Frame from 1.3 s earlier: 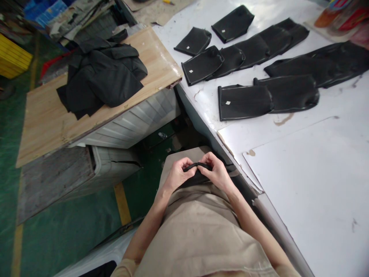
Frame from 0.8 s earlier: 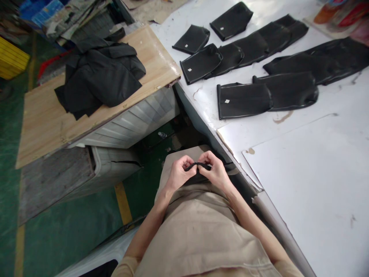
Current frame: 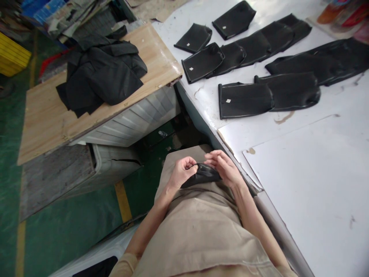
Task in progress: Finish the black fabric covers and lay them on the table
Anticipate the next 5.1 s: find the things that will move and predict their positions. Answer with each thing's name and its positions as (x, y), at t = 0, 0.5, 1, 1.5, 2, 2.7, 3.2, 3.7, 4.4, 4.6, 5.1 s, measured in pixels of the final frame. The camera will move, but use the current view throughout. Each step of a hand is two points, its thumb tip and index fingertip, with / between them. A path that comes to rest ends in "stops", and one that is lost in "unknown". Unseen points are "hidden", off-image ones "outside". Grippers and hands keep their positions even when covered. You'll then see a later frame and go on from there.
black fabric cover: (200, 174) (197, 176) (197, 176) (196, 176) (195, 176) (194, 171) (195, 171) (190, 167) (191, 170) (186, 173) (166, 148)
left hand: (198, 166)/(196, 167) (199, 165)/(196, 167) (200, 168)/(199, 166) (200, 167)/(197, 167) (199, 168)/(192, 171) (182, 160)/(179, 165) (173, 154)/(172, 161) (171, 152)/(169, 159) (172, 157)/(177, 158) (171, 152)/(176, 152) (152, 128)/(155, 131)
right hand: (214, 158)/(207, 158) (200, 171)/(202, 172) (203, 165)/(205, 167) (202, 164)/(204, 166) (199, 167)/(201, 169) (210, 169)/(211, 166) (214, 153)/(220, 164) (212, 150)/(210, 159) (212, 149)/(205, 155) (204, 153)/(202, 161) (201, 156)/(201, 160)

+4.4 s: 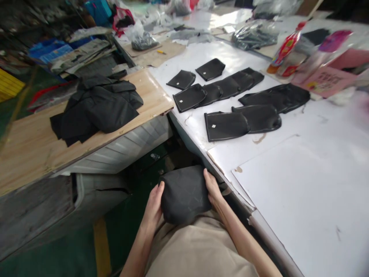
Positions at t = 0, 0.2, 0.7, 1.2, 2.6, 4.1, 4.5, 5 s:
black fabric cover: (184, 195) (179, 199) (159, 174) hidden hidden hidden hidden hidden
black fabric cover: (226, 126) (226, 126) (226, 126) (226, 126) (192, 178) (193, 191) (185, 186) (186, 187)
left hand: (165, 183)/(170, 183) (164, 178)/(169, 177) (147, 156)/(149, 157) unknown
right hand: (203, 171)/(198, 178) (196, 176)/(195, 184) (193, 179)/(194, 182) (244, 136)/(245, 139) (205, 171)/(206, 168) unknown

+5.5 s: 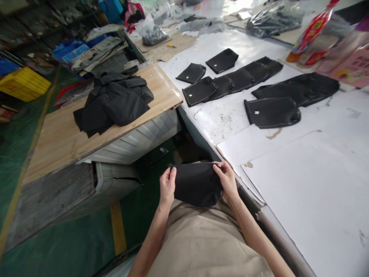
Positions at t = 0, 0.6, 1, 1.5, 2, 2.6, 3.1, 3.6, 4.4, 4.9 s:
black fabric cover: (197, 183) (197, 182) (197, 182) (197, 181) (201, 187) (199, 190) (200, 189) (201, 190) stops
left hand: (175, 168)/(176, 176) (172, 169)/(173, 176) (171, 169)/(172, 177) (171, 169)/(172, 167) (188, 176)/(179, 185) (199, 176)/(193, 184) (200, 174)/(198, 182) (200, 178)/(199, 182) (202, 179)/(201, 184) (201, 179)/(199, 185)
right hand: (214, 165)/(219, 169) (214, 165)/(220, 170) (214, 165)/(219, 170) (211, 169)/(217, 174) (207, 173)/(215, 178) (198, 183)/(203, 178) (200, 182)/(203, 184) (202, 180)/(204, 178) (207, 177)/(206, 176) (206, 179)/(208, 181)

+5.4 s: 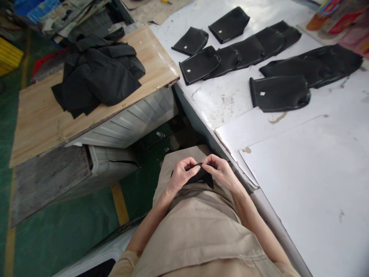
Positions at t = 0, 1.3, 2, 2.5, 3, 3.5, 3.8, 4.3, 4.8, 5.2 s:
black fabric cover: (199, 175) (190, 168) (191, 169) (190, 170) (190, 171) (190, 172) (191, 169) (191, 174) stops
left hand: (201, 167)/(196, 171) (180, 156)/(177, 164) (181, 156)/(181, 161) (182, 159)/(179, 165) (178, 158)/(177, 164) (178, 157)/(175, 164) (177, 159)/(175, 162) (196, 164)/(186, 166) (194, 160)/(191, 163) (194, 162)/(192, 166)
right hand: (203, 165)/(204, 167) (203, 161)/(206, 165) (203, 158)/(205, 164) (199, 159)/(202, 164) (200, 161)/(203, 162) (201, 158)/(204, 163) (199, 158)/(202, 163) (194, 165)/(194, 166) (196, 168)/(197, 166) (195, 170)/(197, 164)

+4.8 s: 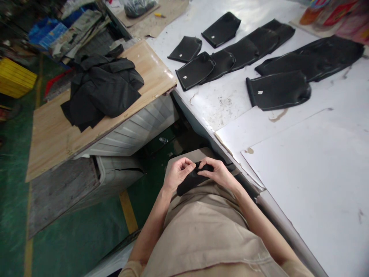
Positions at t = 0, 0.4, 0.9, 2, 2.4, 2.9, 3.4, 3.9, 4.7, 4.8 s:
black fabric cover: (192, 179) (193, 179) (193, 178) (198, 179) (199, 180) (200, 181) (201, 180) (201, 181) (198, 181) (197, 181)
left hand: (195, 164)/(193, 168) (196, 166)/(195, 170) (193, 166)/(191, 171) (199, 169)/(197, 172) (199, 169)/(198, 173) (200, 170)/(199, 174) (201, 171)/(199, 174) (200, 170)/(200, 174) (204, 172)/(201, 175) (204, 172)/(200, 176)
right hand: (198, 172)/(199, 170) (197, 174)/(199, 169) (197, 173)/(197, 167) (199, 166)/(205, 163) (202, 168)/(202, 161) (201, 169)/(200, 162) (204, 167)/(203, 165) (203, 175)/(207, 175) (204, 168)/(208, 171) (203, 169)/(207, 171)

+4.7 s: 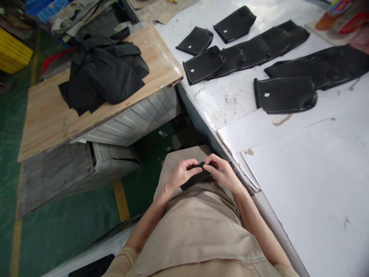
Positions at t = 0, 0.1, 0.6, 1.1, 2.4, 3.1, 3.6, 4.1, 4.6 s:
black fabric cover: (197, 176) (196, 176) (193, 175) (188, 174) (196, 166) (148, 111) (114, 71) stops
black fabric cover: (285, 95) (285, 95) (285, 95) (285, 95) (285, 95) (285, 95) (289, 83) (294, 62) (188, 164)
left hand: (203, 169)/(199, 172) (203, 169)/(198, 172) (196, 165)/(189, 172) (183, 159)/(180, 167) (176, 152)/(179, 157) unknown
right hand: (204, 165)/(207, 168) (203, 165)/(206, 168) (202, 168)/(207, 171) (204, 166)/(211, 168) (218, 148)/(219, 160) (247, 120)/(245, 124) unknown

